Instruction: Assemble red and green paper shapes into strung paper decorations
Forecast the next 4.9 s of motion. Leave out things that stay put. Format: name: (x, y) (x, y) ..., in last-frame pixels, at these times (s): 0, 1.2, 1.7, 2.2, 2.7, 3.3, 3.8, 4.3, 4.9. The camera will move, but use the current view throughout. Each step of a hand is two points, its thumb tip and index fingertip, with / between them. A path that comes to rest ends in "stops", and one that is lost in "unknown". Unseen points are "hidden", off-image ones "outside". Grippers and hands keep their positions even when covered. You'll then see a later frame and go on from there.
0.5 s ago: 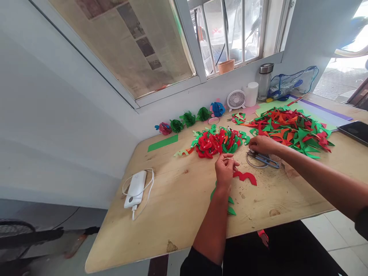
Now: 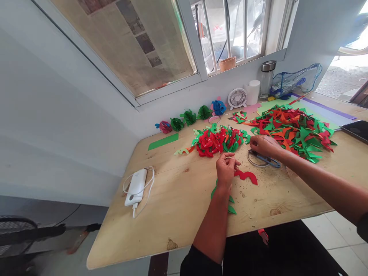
red wavy paper cutout: (246, 176) (246, 176) (246, 176) (253, 176) (253, 156) (244, 146) (236, 153) stops
left hand: (235, 157)/(235, 155) (281, 182)/(275, 166) (235, 169)/(240, 166) (239, 176)/(240, 175) (238, 164)/(239, 165) (223, 150)/(220, 148) (232, 152)/(231, 153) (236, 158)/(234, 150) (237, 156)/(236, 158)
right hand: (253, 146)/(252, 148) (252, 144)/(253, 148) (255, 138)/(256, 142) (255, 139)/(254, 144) (250, 143)/(249, 144) (243, 148)/(240, 141) (240, 158)/(236, 149) (241, 155)/(235, 146) (243, 152)/(236, 147)

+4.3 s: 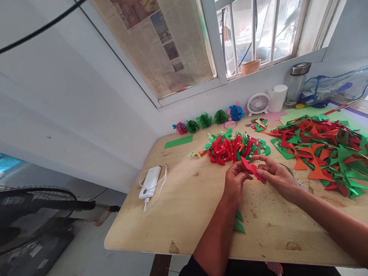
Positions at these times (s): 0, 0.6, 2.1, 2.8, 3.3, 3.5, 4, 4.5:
red wavy paper cutout: (252, 169) (251, 169) (249, 180) (252, 182) stops
left hand: (250, 173)/(249, 164) (251, 171)/(250, 172) (252, 171)/(251, 172) (255, 173)/(255, 172) stops
right hand: (256, 170)/(250, 159) (259, 168)/(251, 160) (256, 169)/(255, 169) (255, 170)/(254, 171) stops

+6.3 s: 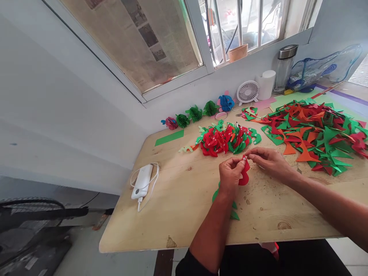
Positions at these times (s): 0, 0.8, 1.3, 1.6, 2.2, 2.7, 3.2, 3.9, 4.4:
red wavy paper cutout: (245, 172) (247, 164) (248, 165) (270, 172) (278, 179) (282, 178) stops
left hand: (246, 160)/(247, 162) (247, 162)/(247, 162) (247, 162)/(246, 163) (263, 175)/(266, 176) (270, 180)/(275, 181) (274, 179)/(278, 180) stops
right hand: (249, 156)/(245, 157) (263, 141)/(261, 143) (269, 149)/(265, 149) (268, 148)/(264, 149) (270, 149)/(267, 152) stops

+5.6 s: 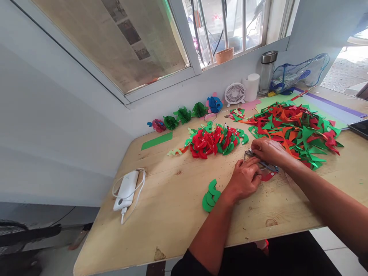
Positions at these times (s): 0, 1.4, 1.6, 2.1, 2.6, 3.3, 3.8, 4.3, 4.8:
red wavy paper cutout: (268, 176) (237, 158) (238, 159) (238, 161) (238, 161) (239, 162) (239, 161) (238, 159) (240, 156)
left hand: (260, 177)/(264, 180) (235, 153)/(235, 153) (235, 154)/(235, 153) (235, 155)/(235, 154) (235, 155)/(236, 155) (236, 155)/(237, 156) (237, 155)/(237, 156) (236, 154)/(236, 154) (244, 158)/(242, 160)
right hand: (256, 150)/(255, 152) (240, 154)/(244, 157) (239, 155)/(243, 158) (240, 157)/(242, 159) (241, 157)/(242, 160) (242, 157)/(244, 160) (242, 156)/(242, 157) (239, 156)/(241, 160) (250, 144)/(250, 149)

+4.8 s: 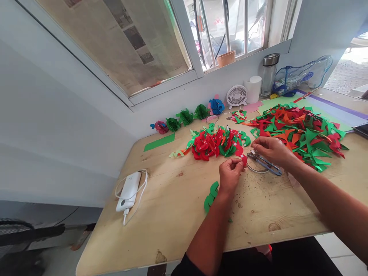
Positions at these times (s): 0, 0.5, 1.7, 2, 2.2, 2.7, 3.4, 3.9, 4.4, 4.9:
red wavy paper cutout: (243, 158) (246, 156) (249, 157) (248, 157) (249, 156) (257, 156) (256, 156) (242, 154) (239, 154) (240, 152)
blue utility knife: (267, 164) (267, 164) (267, 164) (270, 171) (268, 172) (268, 172) (268, 172) (264, 172) stops
left hand: (246, 161)/(244, 163) (247, 165)/(247, 165) (247, 166)/(248, 166) (246, 166)/(248, 166) (248, 166)/(249, 166) (252, 167)/(254, 168) (254, 166)/(255, 168) (245, 159)/(243, 161) (241, 155)/(239, 157) (244, 156)/(241, 160)
right hand: (252, 147)/(253, 151) (258, 151)/(254, 152) (257, 151)/(256, 154) (255, 151)/(256, 153) (256, 152)/(256, 154) (256, 155)/(256, 154) (257, 155)/(257, 155) (259, 143)/(261, 146) (244, 157)/(249, 161) (244, 156)/(247, 160)

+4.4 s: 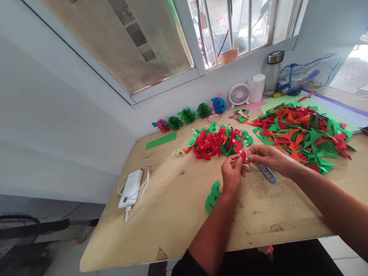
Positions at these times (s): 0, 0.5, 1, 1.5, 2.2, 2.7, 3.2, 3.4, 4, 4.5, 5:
red wavy paper cutout: (241, 153) (242, 152) (243, 151) (241, 150) (236, 148) stops
right hand: (247, 157)/(252, 161) (246, 156)/(249, 159) (245, 156)/(248, 158) (243, 156)/(248, 159) (242, 155)/(245, 159) stops

